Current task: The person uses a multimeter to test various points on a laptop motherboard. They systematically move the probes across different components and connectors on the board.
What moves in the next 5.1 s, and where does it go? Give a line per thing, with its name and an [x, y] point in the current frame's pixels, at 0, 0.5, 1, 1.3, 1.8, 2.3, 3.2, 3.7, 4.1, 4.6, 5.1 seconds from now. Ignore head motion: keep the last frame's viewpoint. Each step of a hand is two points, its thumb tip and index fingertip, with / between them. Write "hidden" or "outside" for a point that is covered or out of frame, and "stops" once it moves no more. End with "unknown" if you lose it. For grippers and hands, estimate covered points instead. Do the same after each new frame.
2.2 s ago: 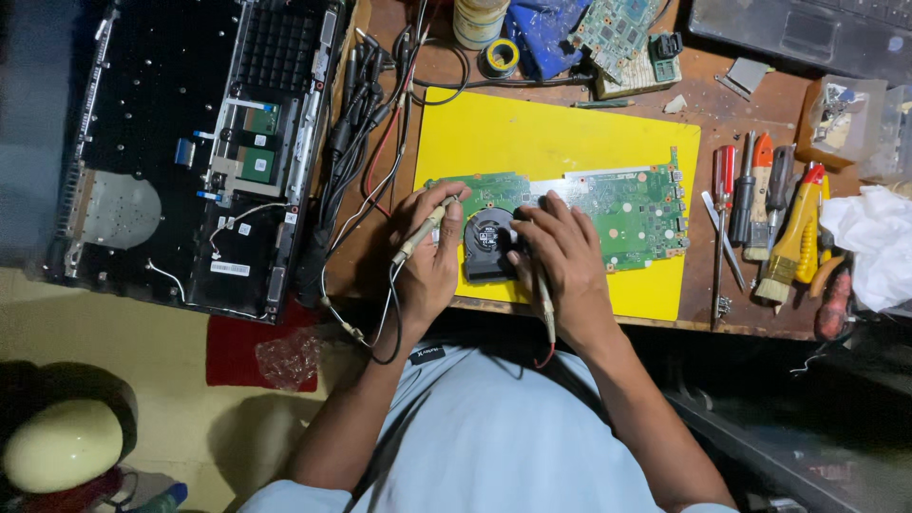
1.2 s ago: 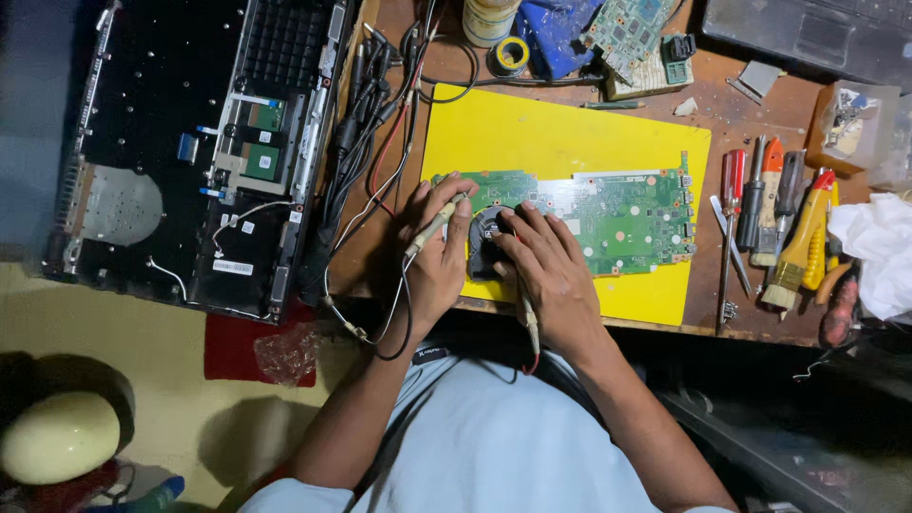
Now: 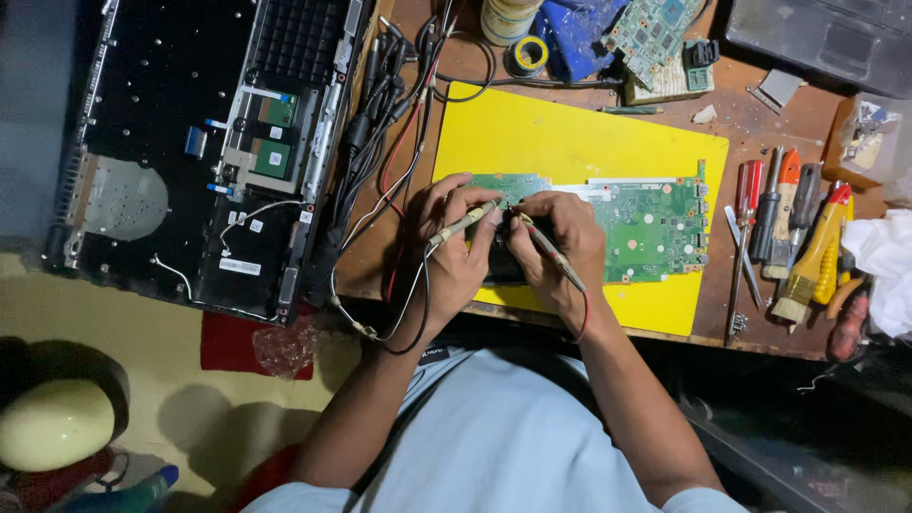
multimeter probe with black lead: [460, 225] [464, 224] [468, 221] [465, 223] [464, 223] [466, 223] [463, 223] [419, 222] [411, 225] [423, 218] [434, 218]
multimeter probe with red lead: [550, 249] [549, 249] [547, 249] [547, 251] [544, 250] [545, 250] [549, 250] [548, 251] [547, 250] [535, 240] [521, 206]
left hand: [490, 211]/[493, 199] [494, 210]/[495, 202] [496, 210]/[497, 203] [497, 208]/[497, 204] [497, 208]/[498, 204] [498, 208]/[498, 205] [496, 205]/[497, 201] [459, 196]/[456, 185] [452, 197]/[449, 185] [458, 194]/[454, 187] [458, 197]/[458, 190]
right hand: [516, 221]/[520, 213] [517, 220]/[521, 211] [518, 221]/[521, 212] [515, 221]/[523, 210] [515, 220]/[521, 210] [517, 218]/[521, 210] [519, 220]/[525, 212] [516, 220]/[524, 212] [519, 220]/[528, 214] [496, 213]/[505, 197] [482, 194]/[484, 187]

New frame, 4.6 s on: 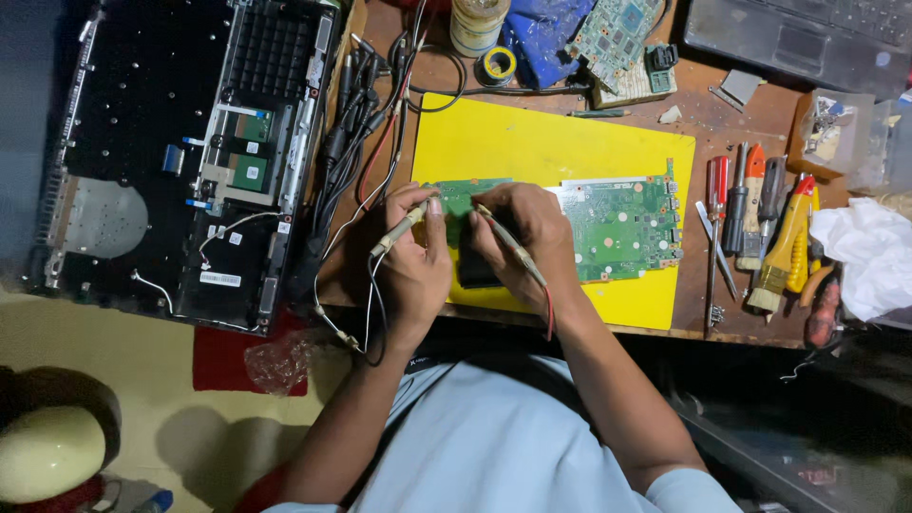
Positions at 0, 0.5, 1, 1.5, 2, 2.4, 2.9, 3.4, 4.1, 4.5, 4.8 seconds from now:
multimeter probe with red lead: [512, 244] [497, 211] stops
right hand: [473, 219]/[480, 203] [458, 201]/[460, 195] stops

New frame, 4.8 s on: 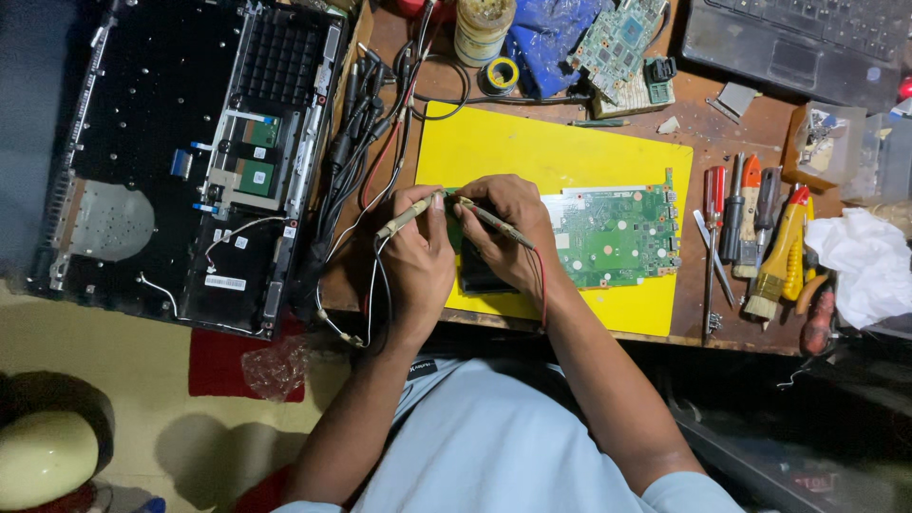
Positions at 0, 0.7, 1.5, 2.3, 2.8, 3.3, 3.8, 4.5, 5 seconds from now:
green laptop motherboard with fan: [550, 238] [550, 238] [560, 240] [572, 252] [580, 233] [589, 237] [584, 236] [576, 236] [572, 237]
multimeter probe with black lead: [405, 217] [402, 218] [386, 233] [420, 226] [395, 202] [397, 194] [385, 195] stops
multimeter probe with red lead: [496, 221] [517, 216] [626, 249] [677, 258] [772, 273] [831, 294] [815, 291] [820, 290] [810, 289]
left hand: [435, 202]/[439, 195] [435, 203]/[437, 196] [433, 207]/[429, 199] [477, 233]/[479, 221] [454, 205]/[457, 194] [447, 183]/[450, 176] [437, 180]/[440, 173] stops
right hand: [459, 211]/[457, 199] [470, 201]/[467, 190] [574, 288]/[612, 192] [618, 240]/[687, 195] [731, 241]/[757, 208] [787, 247]/[787, 201] [776, 247]/[775, 201] [774, 242]/[771, 192] [764, 244]/[762, 195]

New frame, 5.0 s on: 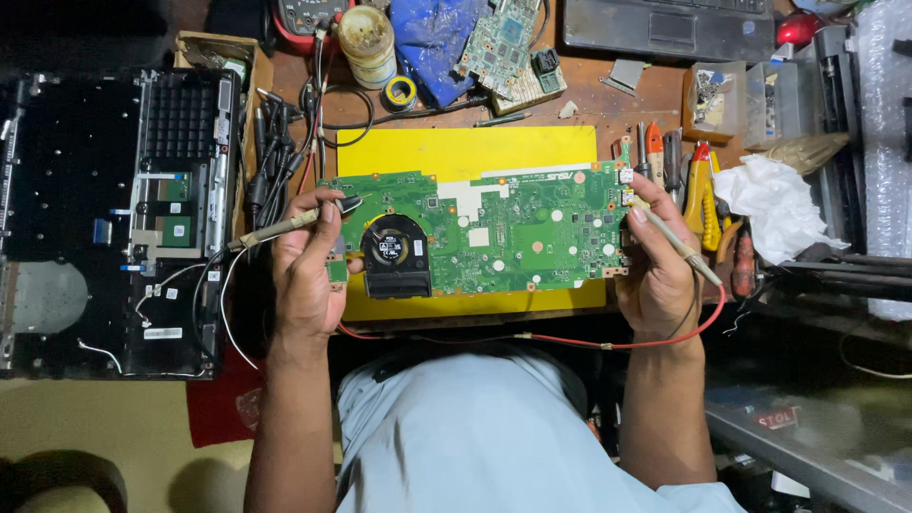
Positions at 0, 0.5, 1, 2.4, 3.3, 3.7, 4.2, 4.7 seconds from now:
green laptop motherboard with fan: [476, 232] [493, 217] [489, 205] [468, 221] stops
multimeter probe with black lead: [284, 227] [270, 274] [256, 229] [319, 301] [333, 303] stops
multimeter probe with red lead: [677, 242] [670, 240] [636, 252] [516, 308] [412, 300] stops
left hand: [332, 204]/[337, 195] [309, 236]/[302, 218] [279, 210]/[302, 199] [343, 268]/[339, 262] [356, 266]/[350, 264] stops
right hand: [627, 209]/[626, 164] [627, 201]/[648, 182] [589, 216]/[610, 209] [484, 295]/[492, 267] [381, 275]/[383, 269] stops

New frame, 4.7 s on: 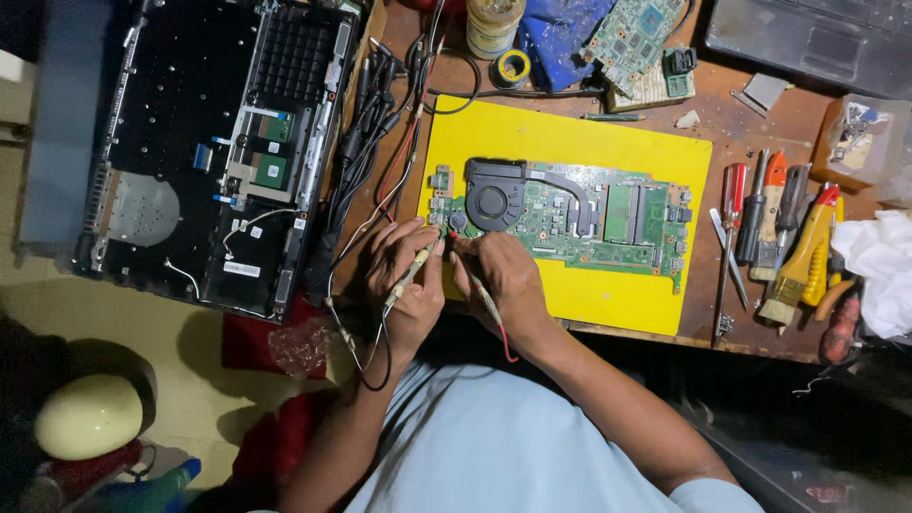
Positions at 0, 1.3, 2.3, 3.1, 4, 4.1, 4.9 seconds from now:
multimeter probe with black lead: [410, 272] [413, 278] [460, 245] [460, 239] [465, 238] [463, 239] [445, 291]
multimeter probe with red lead: [482, 291] [600, 279] [588, 278] [587, 276] [588, 276] [585, 277] [495, 288]
left hand: [440, 239]/[437, 242] [443, 242]/[444, 230] [471, 228]/[483, 220] [471, 227]/[479, 214] [463, 237]/[475, 218] [469, 231]/[477, 216] [454, 249]/[474, 243]
right hand: [457, 257]/[461, 251] [581, 236]/[564, 234] [562, 243]/[556, 237] [562, 242]/[555, 236] [560, 243]/[554, 236] [557, 245]/[552, 237] [486, 283]/[475, 263]

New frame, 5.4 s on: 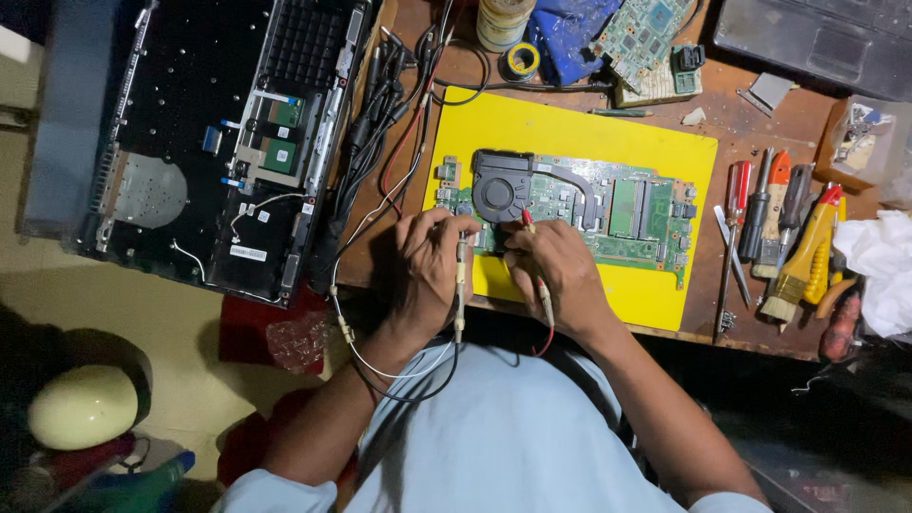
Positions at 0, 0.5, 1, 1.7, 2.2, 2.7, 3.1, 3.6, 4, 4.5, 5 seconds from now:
multimeter probe with black lead: [462, 276] [463, 276] [452, 278] [464, 283] [454, 272] [467, 251] [463, 255] [463, 254] [466, 251] [468, 250] [478, 253]
multimeter probe with red lead: [539, 271] [503, 282] [499, 274] [518, 272] [509, 270] [526, 268] [538, 268] stops
left hand: [464, 238]/[472, 231] [464, 241]/[474, 229] [455, 240]/[461, 231] [464, 244]/[472, 231] [456, 233]/[466, 225] [470, 214]/[480, 212] [474, 216]/[482, 216] [482, 221]/[480, 216] [486, 217]/[482, 215] [483, 218]/[484, 212] [477, 218]/[485, 216]
right hand: [512, 267]/[511, 244] [490, 277]/[484, 257] [489, 277]/[479, 259] [509, 260]/[499, 256] [503, 264]/[491, 253] [512, 268]/[508, 260] [520, 256]/[514, 253] [520, 257]/[514, 253] [517, 257]/[513, 254] stops

